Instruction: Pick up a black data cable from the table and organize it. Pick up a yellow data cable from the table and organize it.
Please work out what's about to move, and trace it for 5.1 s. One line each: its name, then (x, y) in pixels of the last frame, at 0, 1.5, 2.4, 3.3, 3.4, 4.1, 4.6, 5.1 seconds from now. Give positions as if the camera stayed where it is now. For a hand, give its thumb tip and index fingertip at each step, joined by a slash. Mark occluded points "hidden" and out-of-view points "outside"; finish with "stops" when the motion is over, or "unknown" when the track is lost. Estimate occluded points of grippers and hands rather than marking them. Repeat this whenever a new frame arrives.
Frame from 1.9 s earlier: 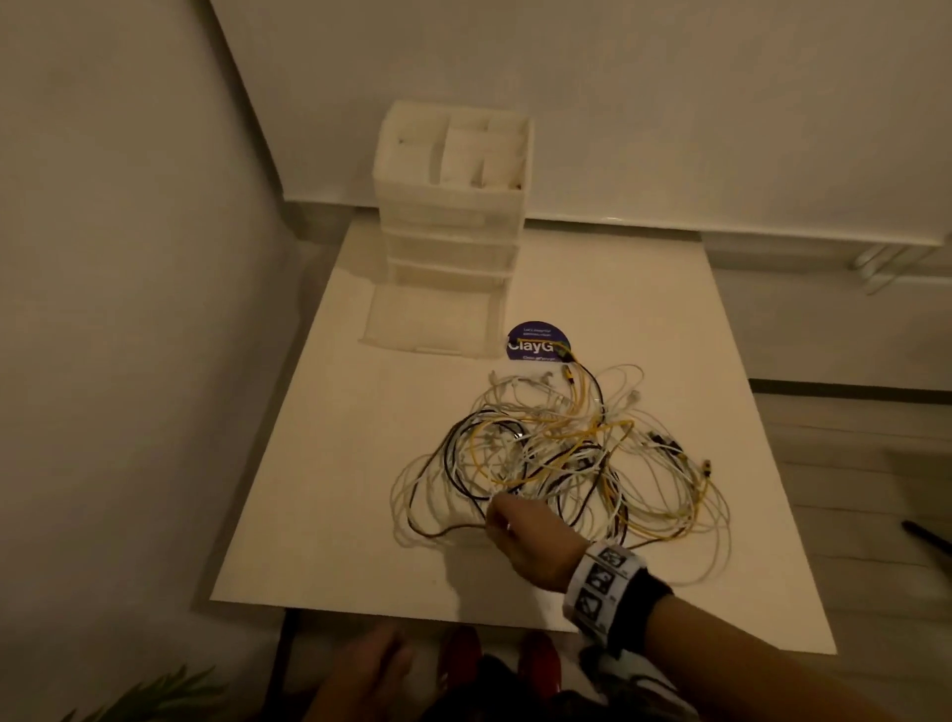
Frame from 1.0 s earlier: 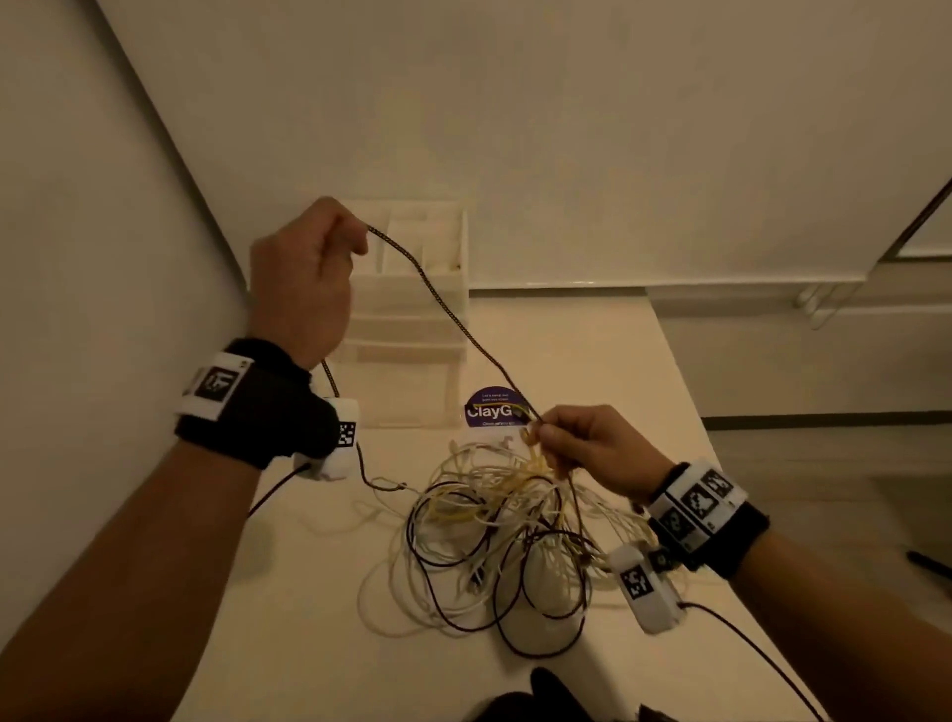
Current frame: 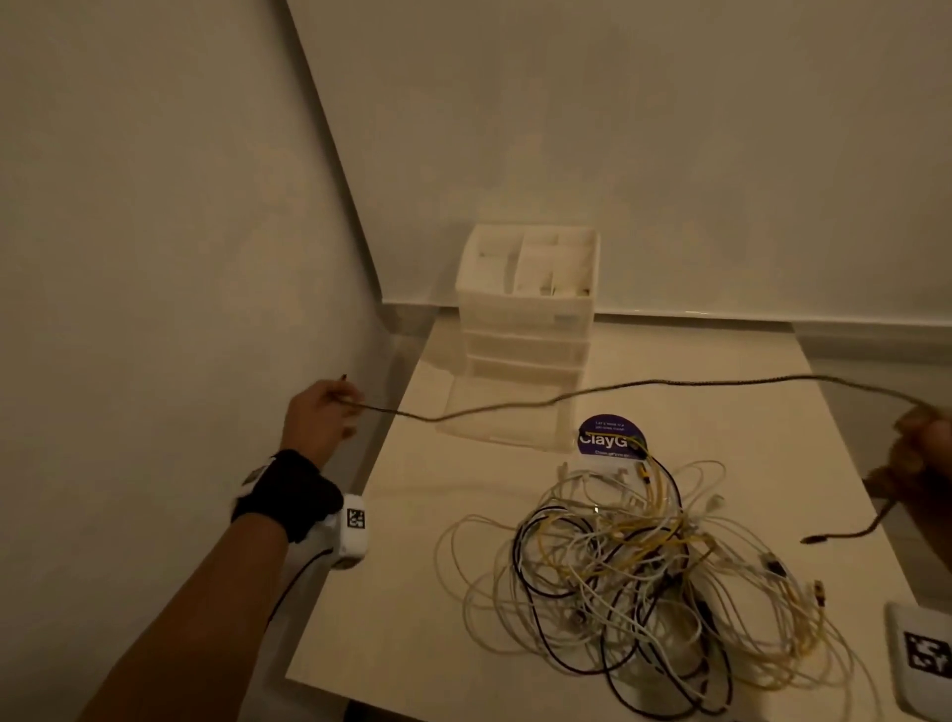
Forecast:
black braided data cable: (610, 384) (672, 410) (582, 675) (735, 698) (752, 681) (787, 611) (704, 520) (665, 493)
yellow data cable: (654, 548) (654, 548) (654, 548) (654, 548) (654, 548) (809, 633) (791, 506) (670, 422)
left hand: (342, 403)/(360, 397) (620, 378)/(615, 397) (584, 436)/(601, 477) (704, 451)/(726, 499) (707, 444)/(732, 492) (781, 410)/(728, 442) (763, 387)/(747, 399) (650, 319)/(670, 364)
right hand: (912, 408)/(894, 415) (801, 552)/(766, 573) outside (738, 621)/(714, 601) (790, 588)/(777, 590) (804, 571)/(810, 581) (779, 402)/(769, 407) (697, 457)/(684, 474)

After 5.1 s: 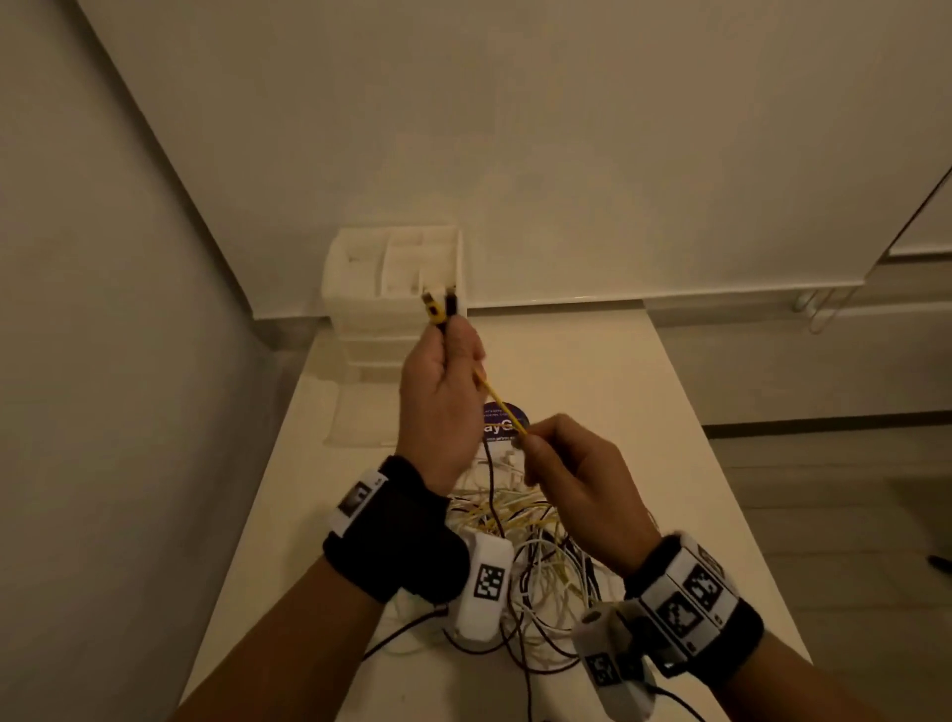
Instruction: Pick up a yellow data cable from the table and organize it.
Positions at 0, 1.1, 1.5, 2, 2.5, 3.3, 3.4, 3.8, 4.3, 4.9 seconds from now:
black braided data cable: (491, 476) (554, 362) (425, 461) (417, 628) (432, 616) (430, 619) (426, 614) (368, 471) (341, 519) (357, 397)
yellow data cable: (503, 408) (551, 471) (491, 355) (456, 338) (498, 343) (515, 369) (502, 353) (463, 401) (417, 543) (387, 593)
left hand: (461, 316)/(485, 356) (580, 387)/(545, 419) (432, 289)/(441, 331) (505, 386)/(529, 338) (449, 306)/(451, 306) (486, 352)/(488, 364) (464, 320)/(469, 337) (410, 314)/(407, 327) (327, 325)/(346, 375) (335, 420)/(364, 478)
right hand: (525, 437)/(518, 455) (565, 377)/(551, 405) (548, 424)/(549, 456) (537, 388)/(544, 419) (533, 403)/(522, 430) (525, 373)/(518, 407) (529, 385)/(521, 420) (545, 481)/(547, 519) unknown

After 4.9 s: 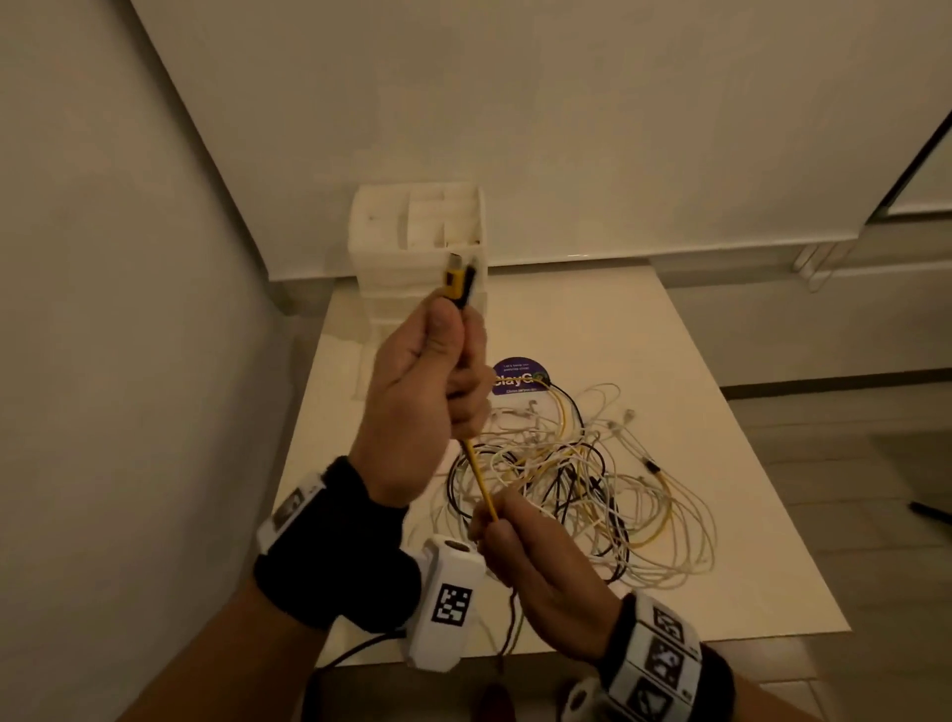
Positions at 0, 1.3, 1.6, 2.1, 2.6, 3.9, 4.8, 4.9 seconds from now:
black braided data cable: (469, 283) (640, 400) (634, 407) (587, 382) (557, 409) (446, 509) (466, 550) (465, 565)
yellow data cable: (479, 476) (650, 428) (640, 423) (586, 399) (539, 245) (462, 466) (483, 526) (486, 558)
yellow data cable with black plug: (662, 514) (669, 506) (660, 506) (677, 365) (597, 372) (508, 308) (543, 345) (533, 407)
left hand: (448, 305)/(475, 356) (602, 246)/(610, 291) (596, 261)/(588, 309) (566, 253)/(579, 292) (546, 254)/(556, 293) (449, 252)/(446, 233) (532, 292)/(527, 256) (564, 333)/(565, 310)
right hand: (493, 515)/(476, 535) (674, 480)/(683, 483) (661, 479)/(671, 483) (656, 302)/(655, 313) (562, 312)/(566, 317) (560, 345)/(584, 391) (563, 346)/(584, 390) (563, 346)/(579, 383)

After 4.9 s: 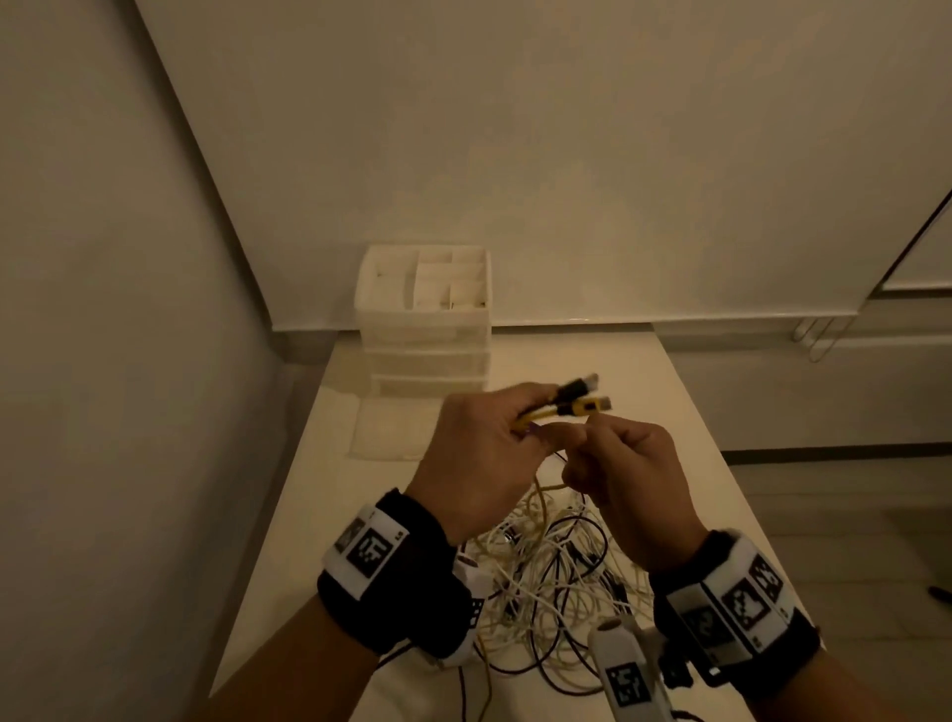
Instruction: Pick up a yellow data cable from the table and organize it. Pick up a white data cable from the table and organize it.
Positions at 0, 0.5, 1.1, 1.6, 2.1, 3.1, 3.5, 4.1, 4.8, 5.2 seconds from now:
black braided data cable: (461, 685) (428, 479) (436, 534) (455, 546) (562, 572) (585, 526) (566, 483) (477, 509) (548, 409) (534, 349)
yellow data cable: (485, 677) (410, 483) (420, 539) (438, 548) (542, 559) (583, 538) (556, 328) (472, 314) (460, 671) (489, 675)
yellow data cable with black plug: (541, 499) (500, 373) (550, 428) (556, 698) (607, 590) (602, 517) (579, 495) (504, 523) (465, 560) (507, 523)
white data cable: (682, 525) (682, 525) (682, 525) (682, 525) (682, 525) (642, 446) (603, 428) (491, 429) (540, 438) (581, 408)
left hand: (576, 420)/(576, 395) (448, 307)/(453, 336) (503, 377)/(501, 415) (507, 388)/(495, 414) (562, 370)/(535, 433) (553, 379)/(564, 419) (584, 351)/(562, 383) (446, 334)/(474, 382) (567, 458)/(561, 444) (551, 379)/(553, 394)
right hand: (574, 431)/(590, 473) (567, 458)/(543, 497) (599, 492)/(582, 544) outside outside (654, 425)/(642, 425) (578, 390)/(554, 390) (506, 460)/(493, 467) (560, 454)/(560, 487) (612, 440)/(594, 479)

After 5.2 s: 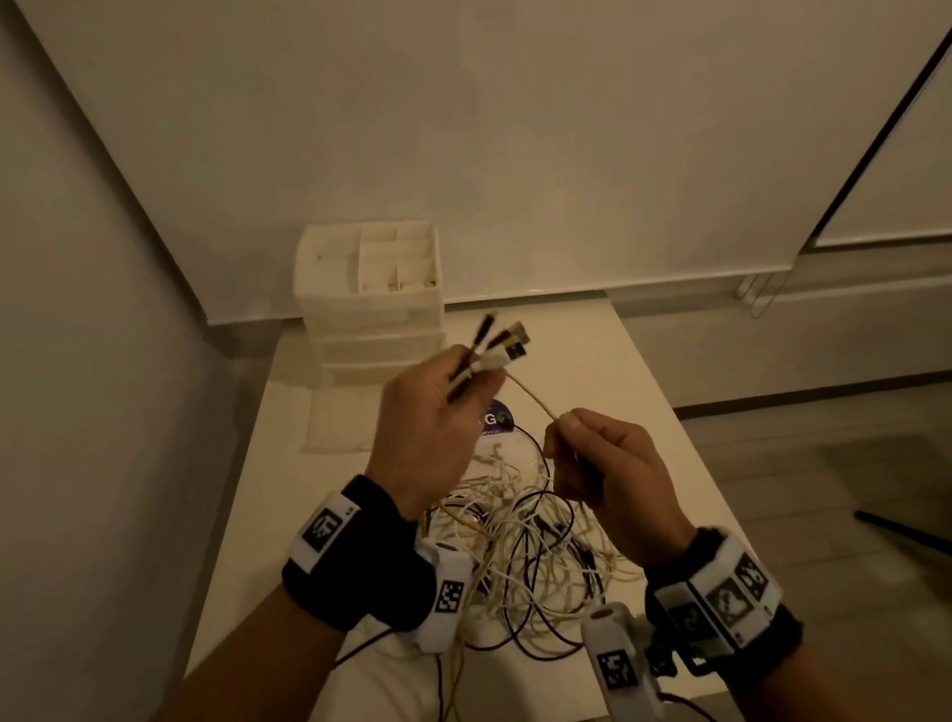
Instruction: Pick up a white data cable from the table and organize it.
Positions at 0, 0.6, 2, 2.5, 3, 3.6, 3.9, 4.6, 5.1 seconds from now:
black braided data cable: (480, 333) (551, 364) (516, 357) (423, 555) (471, 602) (529, 569) (570, 513) (564, 466) (503, 337)
yellow data cable: (454, 677) (513, 668) (524, 649) (414, 556) (461, 611) (540, 601) (582, 532) (566, 480) (527, 520)
yellow data cable with black plug: (464, 518) (481, 670) (508, 536) (468, 580) (524, 667) (584, 615) (614, 546) (601, 502) (567, 541)
white data cable: (531, 395) (591, 440) (626, 443) (583, 635) (540, 651) (592, 393) (615, 351) (610, 303) (571, 326)
white data cable: hidden hidden (656, 500) (656, 500) (656, 500) (665, 481) (660, 463) (733, 398) (688, 450)
left hand: (500, 364)/(504, 379) (561, 397)/(565, 372) (527, 394)/(543, 410) (451, 413)/(452, 417) (488, 427)/(480, 469) (516, 408)/(512, 460) (554, 384)/(531, 428) (547, 339)/(550, 372) (513, 362)/(520, 398)
right hand: (566, 421)/(551, 461) (597, 442)/(631, 476) (641, 489)/(621, 525) unknown

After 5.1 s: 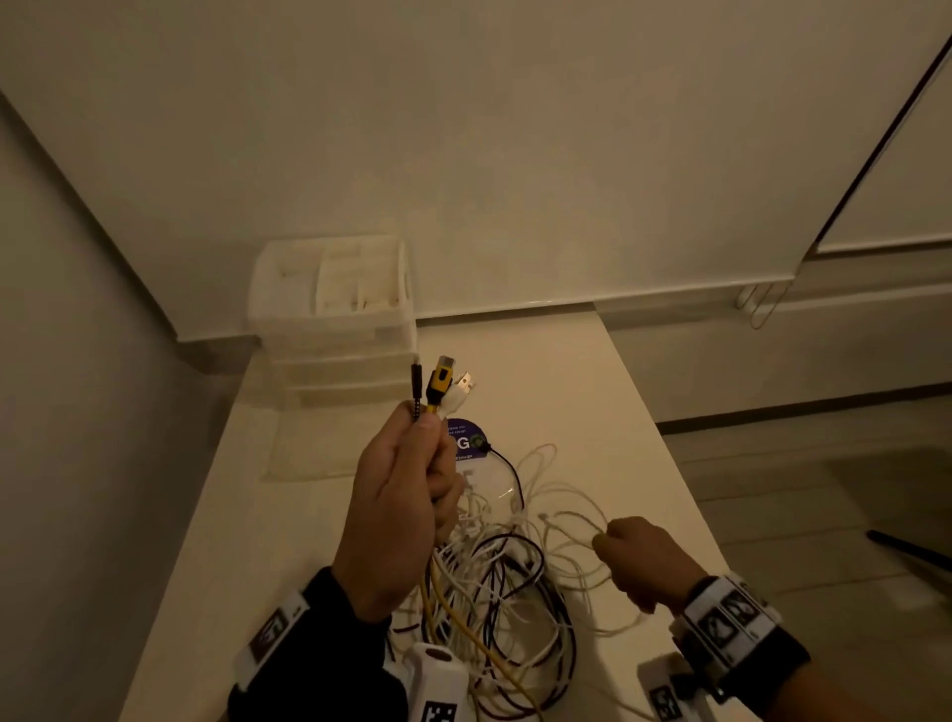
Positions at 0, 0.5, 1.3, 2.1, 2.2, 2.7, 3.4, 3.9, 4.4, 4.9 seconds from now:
black braided data cable: (416, 387) (413, 395) outside outside outside (521, 541) outside outside outside outside
yellow data cable: (428, 610) (422, 462) outside (298, 653) (293, 664) (512, 566) outside outside outside outside
yellow data cable with black plug: (473, 637) (429, 446) (173, 655) outside outside (489, 579) (430, 528) outside outside outside
white data cable: (455, 395) (448, 418) (145, 347) (390, 434) (380, 438) (535, 584) (472, 528) (425, 494) (416, 499) outside
white data cable: (598, 548) (296, 604) outside (404, 661) (418, 669) hidden outside hidden outside hidden
left hand: (429, 415)/(433, 458) (456, 446)/(446, 478) (124, 368)/(132, 410) (390, 448)/(396, 446) (376, 446)/(377, 456) (547, 596)/(557, 581) (460, 532)/(454, 559) (424, 534)/(403, 526) (397, 520)/(404, 573) (305, 595)/(333, 637)
right hand: (602, 539)/(613, 562) (457, 535)/(468, 553) (464, 627)/(468, 677) (522, 554)/(499, 603) (526, 572)/(510, 622) (543, 580)/(572, 646) (609, 666)/(576, 689) outside outside outside

